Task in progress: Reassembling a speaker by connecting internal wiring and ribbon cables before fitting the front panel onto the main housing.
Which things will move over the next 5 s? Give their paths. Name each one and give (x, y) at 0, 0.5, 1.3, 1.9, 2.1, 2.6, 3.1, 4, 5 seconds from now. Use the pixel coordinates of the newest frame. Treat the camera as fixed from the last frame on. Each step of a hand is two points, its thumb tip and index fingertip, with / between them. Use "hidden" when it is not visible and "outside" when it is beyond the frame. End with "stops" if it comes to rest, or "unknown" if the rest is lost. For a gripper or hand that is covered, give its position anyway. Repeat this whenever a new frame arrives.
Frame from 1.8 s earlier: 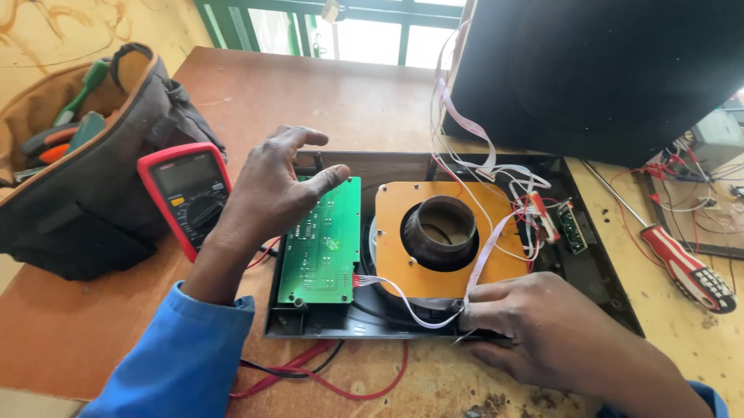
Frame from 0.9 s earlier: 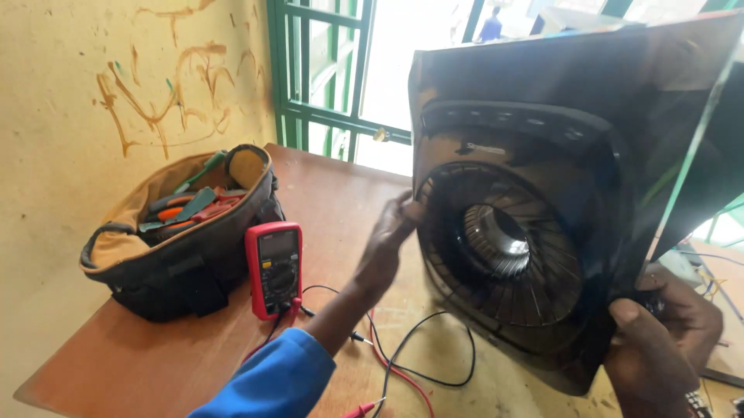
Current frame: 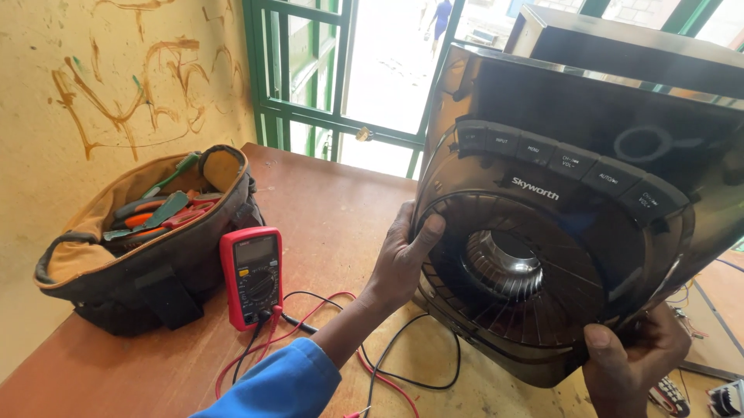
black speaker front panel: (558, 215) (567, 212) (560, 222) (555, 224) (558, 227) (558, 222) (551, 219) (465, 164) (426, 146)
left hand: (437, 217)/(444, 205) (442, 228)/(441, 214) (512, 229)/(438, 177) (479, 228)/(441, 169) (478, 221)/(443, 171) (483, 216)/(441, 160) (532, 175)/(454, 124) (585, 274)/(491, 150) (447, 141)/(444, 119)
right hand: (593, 321)/(608, 334) (601, 328)/(626, 341) (593, 347)/(609, 341) (594, 343)/(612, 350) (590, 344)/(605, 353) (591, 341)/(607, 353) (585, 338)/(602, 345) (497, 298)/(509, 308) (476, 281)/(496, 320)

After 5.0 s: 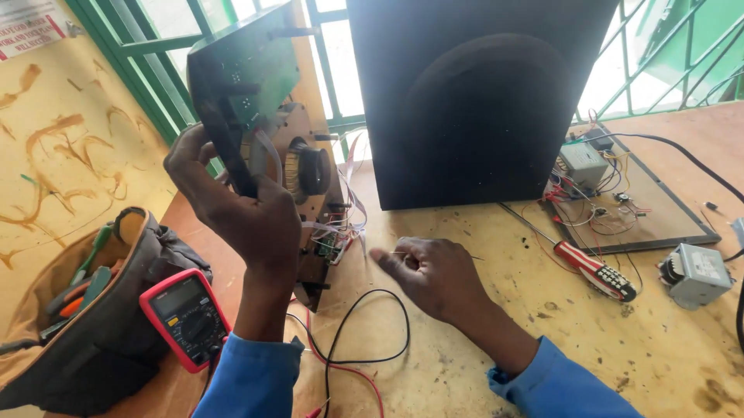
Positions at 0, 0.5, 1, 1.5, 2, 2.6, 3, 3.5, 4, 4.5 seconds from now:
black speaker front panel: (270, 145) (300, 138) (321, 143) (318, 157) (335, 171) stops
small wired circuit board: (335, 236) (335, 236) (335, 236) (343, 240) (314, 254) (308, 270) (293, 256) (276, 264) (282, 265) (289, 265)
pale purple ribbon cable: (352, 197) (352, 197) (352, 197) (352, 197) (352, 197) (352, 197) (363, 209) (365, 212) (366, 220) (369, 223)
left hand: (249, 143)/(215, 129) (294, 143)/(274, 126) (331, 158)/(299, 125) (326, 224)/(275, 193) (383, 273)/(362, 254) (367, 267)/(369, 255) (371, 267)/(352, 248) (367, 266)/(350, 251) (370, 267)/(349, 250) (377, 265)/(352, 249)
right hand: (375, 253)/(411, 281) (428, 248)/(424, 241) (356, 271)/(343, 247) (366, 259)/(371, 253) (370, 263)/(372, 252) (387, 230)/(380, 219) (370, 226)/(370, 226) (377, 228)/(381, 224) (382, 234)/(382, 230) (386, 244)/(385, 236)

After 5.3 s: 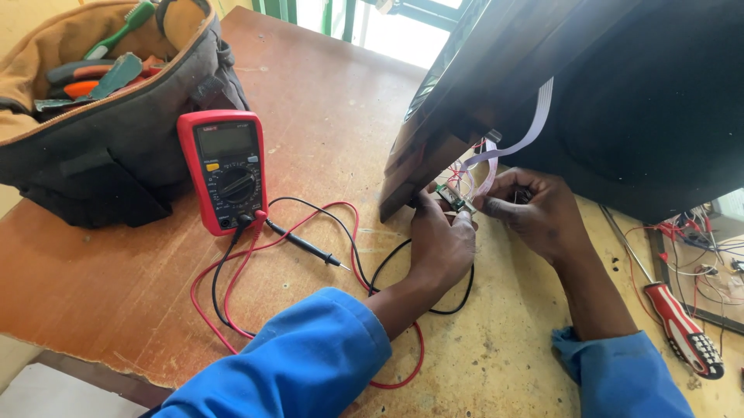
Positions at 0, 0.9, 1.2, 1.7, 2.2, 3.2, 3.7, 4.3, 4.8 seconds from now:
left hand: (461, 213)/(434, 184) (461, 211)/(434, 185) (462, 211)/(435, 183) (461, 213)/(434, 184) (468, 212)/(439, 184) (470, 209)/(442, 185) (468, 212)/(442, 183) (468, 215)/(450, 182) (467, 212)/(449, 183)

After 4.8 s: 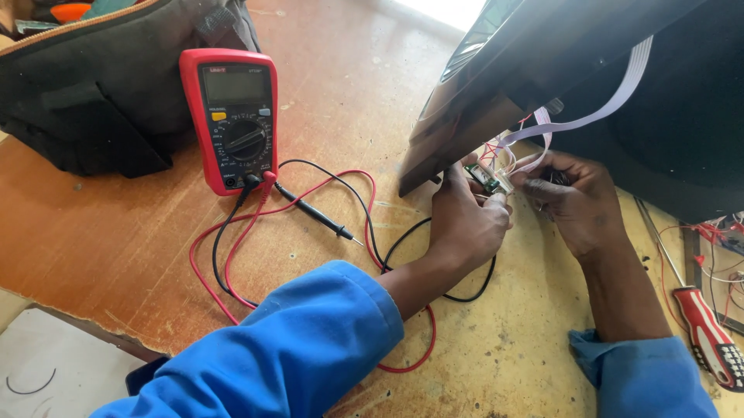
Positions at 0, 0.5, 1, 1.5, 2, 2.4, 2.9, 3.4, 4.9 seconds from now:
small wired circuit board: (488, 179) (487, 179) (488, 177) (491, 175) (503, 187) stops
left hand: (498, 195)/(479, 161) (499, 196)/(482, 158) (497, 195)/(482, 153) (493, 167)/(483, 158) (509, 172)/(503, 170) (508, 173)/(503, 174) (498, 172)/(495, 168) (497, 166)/(492, 164) (508, 162)/(503, 173)
right hand: (512, 185)/(516, 175) (511, 189)/(511, 179) (511, 183)/(511, 180) (509, 180)/(506, 178) (527, 184)/(521, 185) (528, 186)/(521, 188) (521, 184)/(514, 177) (516, 177)/(515, 174) (528, 183)/(517, 179)

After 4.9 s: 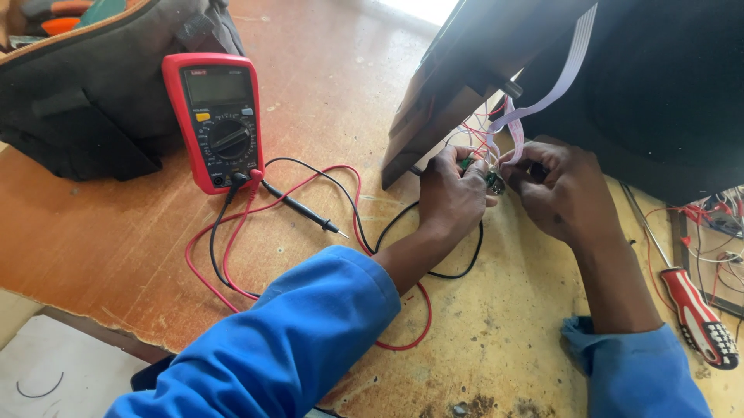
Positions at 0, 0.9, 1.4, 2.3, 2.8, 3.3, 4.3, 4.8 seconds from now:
small wired circuit board: (482, 175) (482, 168) (483, 178) (488, 160) stops
pale purple ribbon cable: (517, 137) (508, 133) (491, 136) (493, 132) (505, 122) stops
left hand: (487, 152)/(484, 164) (487, 159)/(473, 146) (481, 168)/(488, 160) (456, 167)/(461, 158) (475, 162)/(475, 146) (472, 159)/(475, 149) (477, 159)/(475, 152) (477, 162)/(481, 148)
right hand: (508, 172)/(497, 169) (508, 171)/(507, 161) (486, 181)/(492, 161) (485, 166)/(498, 148) (490, 164)/(496, 143) (485, 166)/(489, 149) (481, 164)/(489, 146) (481, 167)/(482, 154)

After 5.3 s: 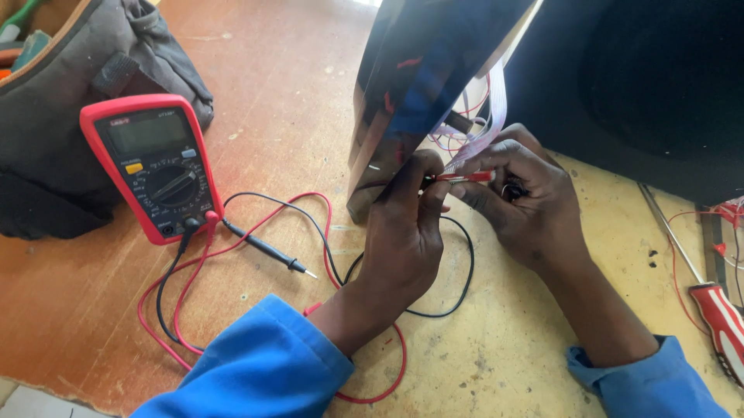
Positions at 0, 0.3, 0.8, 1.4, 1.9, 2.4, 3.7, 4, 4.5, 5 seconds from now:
small wired circuit board: (465, 178) (465, 178) (475, 180) (477, 188) (471, 182) (469, 182) (458, 186) (460, 188) (470, 187) (470, 187)
pale purple ribbon cable: (487, 135) (487, 135) (485, 130) (488, 135) (493, 132) (486, 127) (492, 125) stops
left hand: (442, 181)/(444, 177) (443, 184)/(456, 163) (445, 194)/(466, 162) (440, 201)/(466, 167) (453, 185)/(454, 174) (452, 187)/(456, 179) (443, 187)/(464, 168) (450, 186)/(470, 175) (478, 214)/(467, 187) (503, 300)/(526, 214)
right hand: (450, 188)/(458, 170) (447, 197)/(463, 169) (457, 190)/(464, 169) (450, 195)/(465, 174) (457, 191)/(464, 171) (461, 188)/(466, 169) (465, 185)/(462, 171) (463, 190)/(468, 176) (509, 206)/(532, 163) (611, 301)/(566, 207)

